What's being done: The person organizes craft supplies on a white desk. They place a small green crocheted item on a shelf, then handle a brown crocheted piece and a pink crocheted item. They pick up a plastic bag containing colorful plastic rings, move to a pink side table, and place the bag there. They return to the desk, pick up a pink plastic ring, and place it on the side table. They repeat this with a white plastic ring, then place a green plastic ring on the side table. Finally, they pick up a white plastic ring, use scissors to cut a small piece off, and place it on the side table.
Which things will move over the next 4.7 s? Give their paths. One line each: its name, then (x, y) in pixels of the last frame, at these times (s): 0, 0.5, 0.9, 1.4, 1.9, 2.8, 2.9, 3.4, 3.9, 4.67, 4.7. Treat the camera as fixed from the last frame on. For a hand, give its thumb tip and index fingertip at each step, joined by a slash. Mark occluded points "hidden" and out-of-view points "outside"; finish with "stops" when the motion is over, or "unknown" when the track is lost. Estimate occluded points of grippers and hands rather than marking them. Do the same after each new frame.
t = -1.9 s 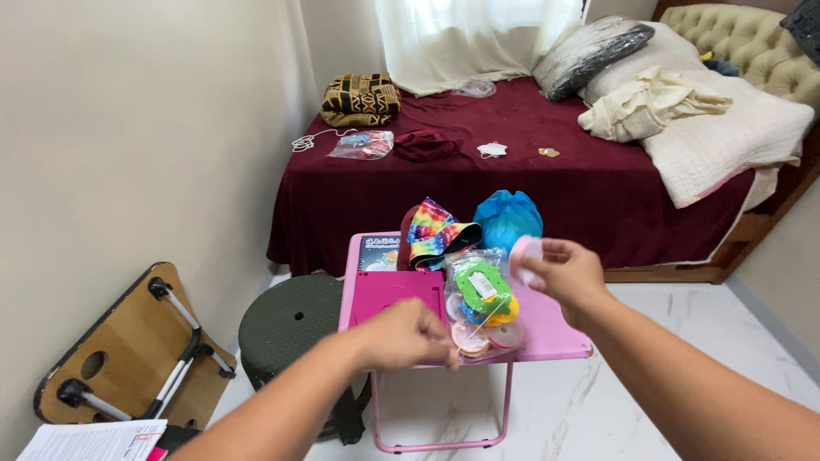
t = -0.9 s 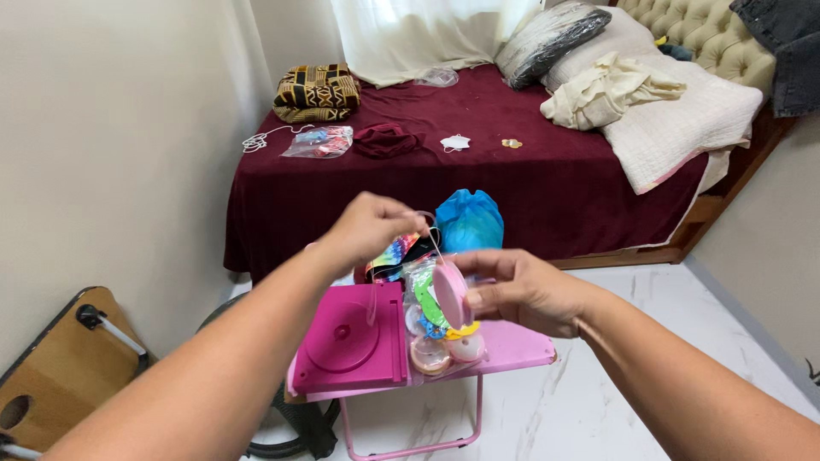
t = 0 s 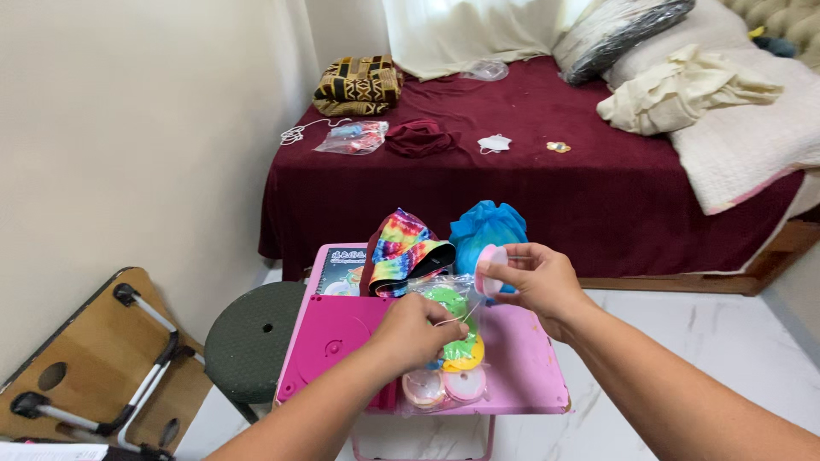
pink ribbon spool: (489, 270) (465, 303) (480, 253) (476, 317) (495, 305) (502, 240) (499, 248) (477, 280) (455, 282) (455, 224) (453, 227)
left hand: (464, 334)/(452, 339) (459, 254)/(458, 270) (470, 286)/(470, 300) (454, 244)/(444, 263) (423, 195)/(414, 219) (488, 256)/(473, 275) (478, 244)/(464, 259) (465, 209)/(456, 225) (447, 204)/(442, 224) (426, 268)/(423, 272) (425, 266)/(423, 268)
right hand: (486, 268)/(497, 253) (471, 301)/(453, 284) (490, 241)/(481, 239) (485, 312)/(456, 293) (502, 294)/(469, 288) (496, 247)/(504, 219) (495, 257)/(498, 229) (489, 273)/(462, 258) (467, 274)/(441, 260) (445, 219)/(466, 210) (444, 220)/(464, 213)

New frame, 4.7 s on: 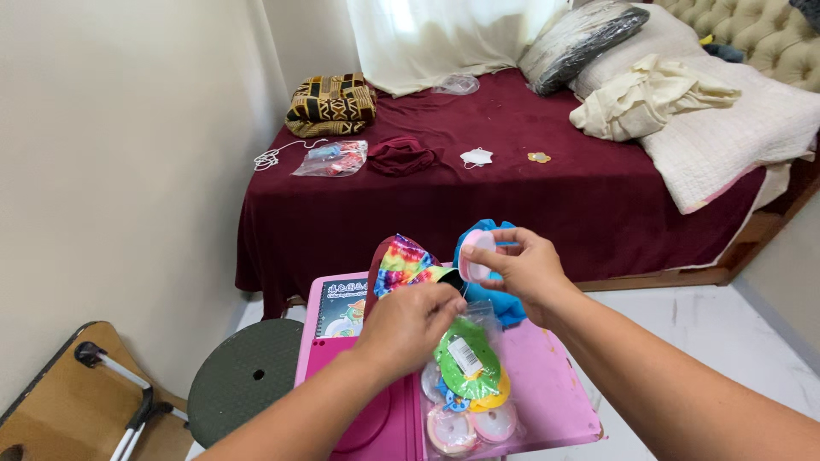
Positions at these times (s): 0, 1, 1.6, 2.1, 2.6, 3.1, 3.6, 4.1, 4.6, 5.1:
pink ribbon spool: (477, 256) (431, 289) (461, 292) (498, 339) (501, 340) (540, 362) (536, 307) (458, 315) (443, 340) (441, 342)
packet of green, yellow and blue plastic rings: (468, 362) (468, 362) (468, 362) (463, 370) (492, 367) (535, 381) (548, 388) stops
clear zip bag of ribbon spools: (466, 420) (466, 420) (466, 420) (466, 420) (466, 420) (450, 385) (457, 377) (465, 376) (436, 337) (432, 296)
left hand: (461, 306)/(456, 307) (424, 288)/(435, 291) (429, 301)/(436, 308) (441, 357)/(409, 328) (463, 361)/(450, 330) (440, 340)/(436, 307) (440, 327)/(440, 322) (447, 333)/(449, 325) (435, 284)/(433, 272) (413, 271)/(410, 261)
right hand: (469, 251)/(485, 240) (440, 263)/(432, 277) (480, 294)/(478, 301) (515, 340)/(510, 348) (517, 342)/(515, 349) (555, 362)/(557, 369) (554, 310)/(552, 315) (465, 308)/(462, 301) (474, 281)/(463, 289) (477, 268)/(485, 262)

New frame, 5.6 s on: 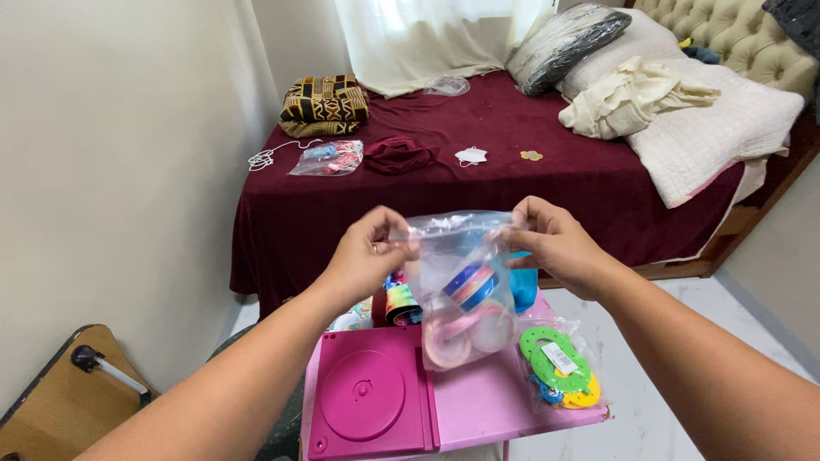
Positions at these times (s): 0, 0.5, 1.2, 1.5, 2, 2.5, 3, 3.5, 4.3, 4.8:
pink ribbon spool: (463, 331) (461, 333) (475, 357) (461, 378) (470, 369) (476, 354) hidden hidden hidden hidden
clear zip bag of ribbon spools: (461, 289) (468, 316) (486, 340) (478, 355) (486, 358) (507, 357) (507, 357) (507, 357) hidden hidden
left hand: (422, 245)/(411, 228) (466, 305)/(431, 261) (476, 333)/(443, 301) (463, 344)/(433, 317) (454, 363)/(435, 319) (418, 359)/(378, 317) (323, 398)/(241, 365) outside unknown
right hand: (506, 231)/(515, 230) (510, 229)/(521, 228) (494, 354)/(473, 311) (480, 343)/(467, 324) (494, 360)/(476, 336) (476, 319)/(475, 266) (381, 343)/(362, 283) outside unknown

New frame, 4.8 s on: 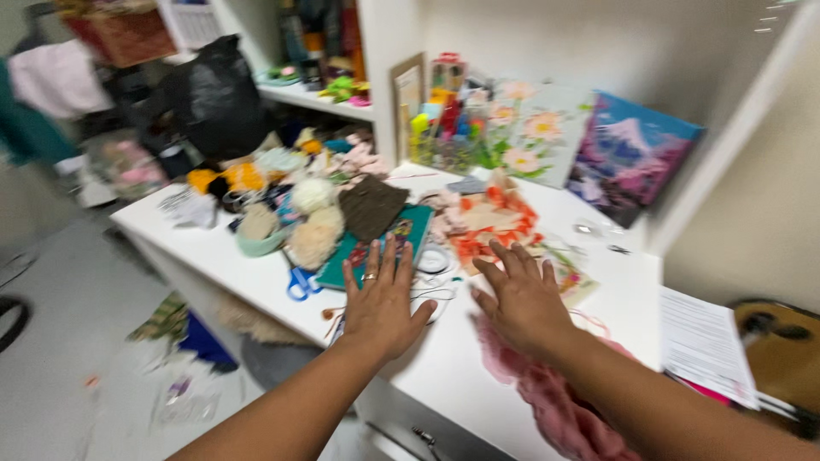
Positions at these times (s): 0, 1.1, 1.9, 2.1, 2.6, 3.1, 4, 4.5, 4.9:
white spool of black cord: (433, 260) (453, 251) (510, 213) (528, 203) (530, 248) (506, 263) (494, 236) (479, 222) (480, 226)
left hand: (433, 304)/(404, 244) (408, 253)/(418, 213) (512, 225)/(528, 220) (526, 257)/(552, 238) (516, 233)/(519, 249) (503, 221)/(503, 219) (485, 172)/(477, 173) (495, 192)/(505, 216) (491, 205)/(496, 211)
right hand: (477, 293)/(480, 257) (466, 261)/(468, 256) (528, 216)/(536, 212) (551, 204)/(560, 205) (534, 235)/(538, 224) (497, 263)/(511, 229) (523, 217)/(522, 231) (479, 214)/(486, 222) (483, 220)/(487, 226)

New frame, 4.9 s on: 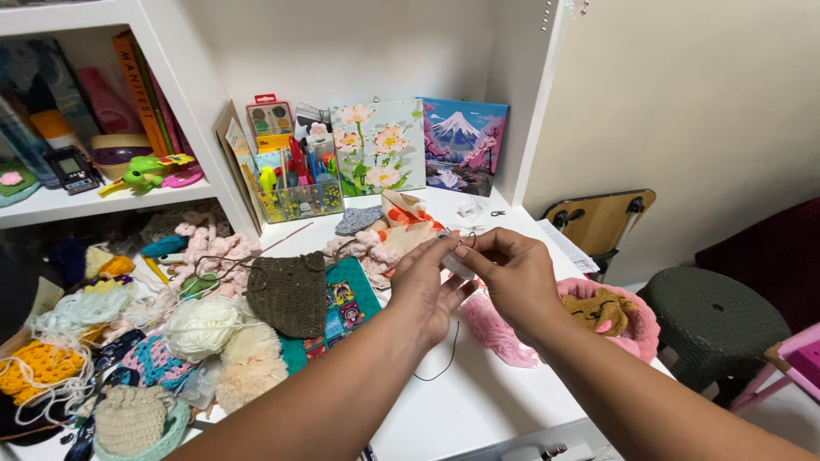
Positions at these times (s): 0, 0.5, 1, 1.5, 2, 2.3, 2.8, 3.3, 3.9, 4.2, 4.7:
white spool of black cord: (459, 260) (451, 237) (473, 292) (449, 282) (431, 236) (436, 252) (431, 296) (400, 237) (407, 251) (417, 292) (389, 258)
left hand: (453, 236)/(447, 239) (430, 203)/(436, 217) (468, 262)/(468, 272) (455, 267)/(434, 273) (417, 215)/(422, 230) (420, 229)/(431, 244) (445, 285)/(425, 284) (390, 214)/(392, 228) (395, 224)/(408, 242) (425, 284)/(416, 279) (389, 242)/(380, 245)
right hand: (461, 253)/(464, 256) (489, 265)/(479, 272) (476, 263)/(473, 269) (465, 242)/(466, 247) (460, 270)/(456, 276) (445, 283)/(443, 291) (431, 235)/(431, 240) (434, 267)/(437, 271) (426, 268)/(426, 278) (436, 244)/(435, 250) (418, 261)/(418, 265)

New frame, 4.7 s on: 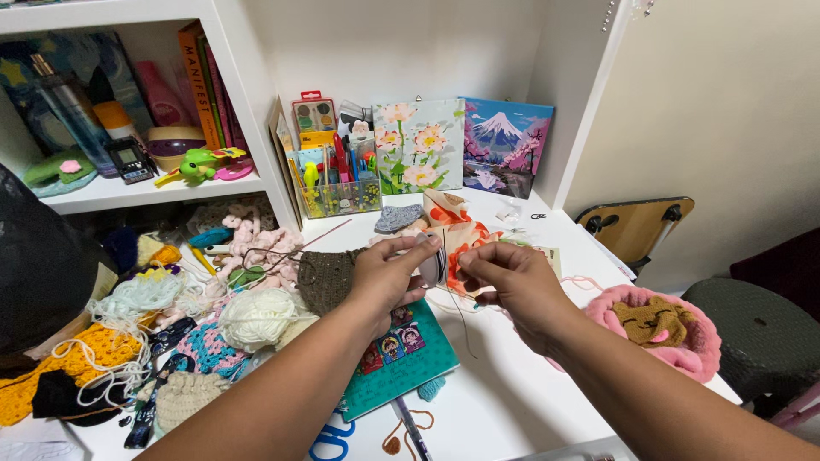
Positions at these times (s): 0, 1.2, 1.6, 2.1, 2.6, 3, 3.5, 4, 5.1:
white spool of black cord: (433, 259) (464, 278) (471, 294) (527, 300) (767, 338) outside outside outside outside
left hand: (436, 243)/(422, 245) (457, 243)/(465, 259) (482, 279)/(464, 280) (517, 255)/(531, 288) (734, 313)/(734, 307) outside outside outside outside
right hand: (466, 262)/(464, 267) (485, 289)/(484, 305) (482, 263)/(480, 270) (533, 282)/(531, 272) outside/(801, 318) outside outside outside outside

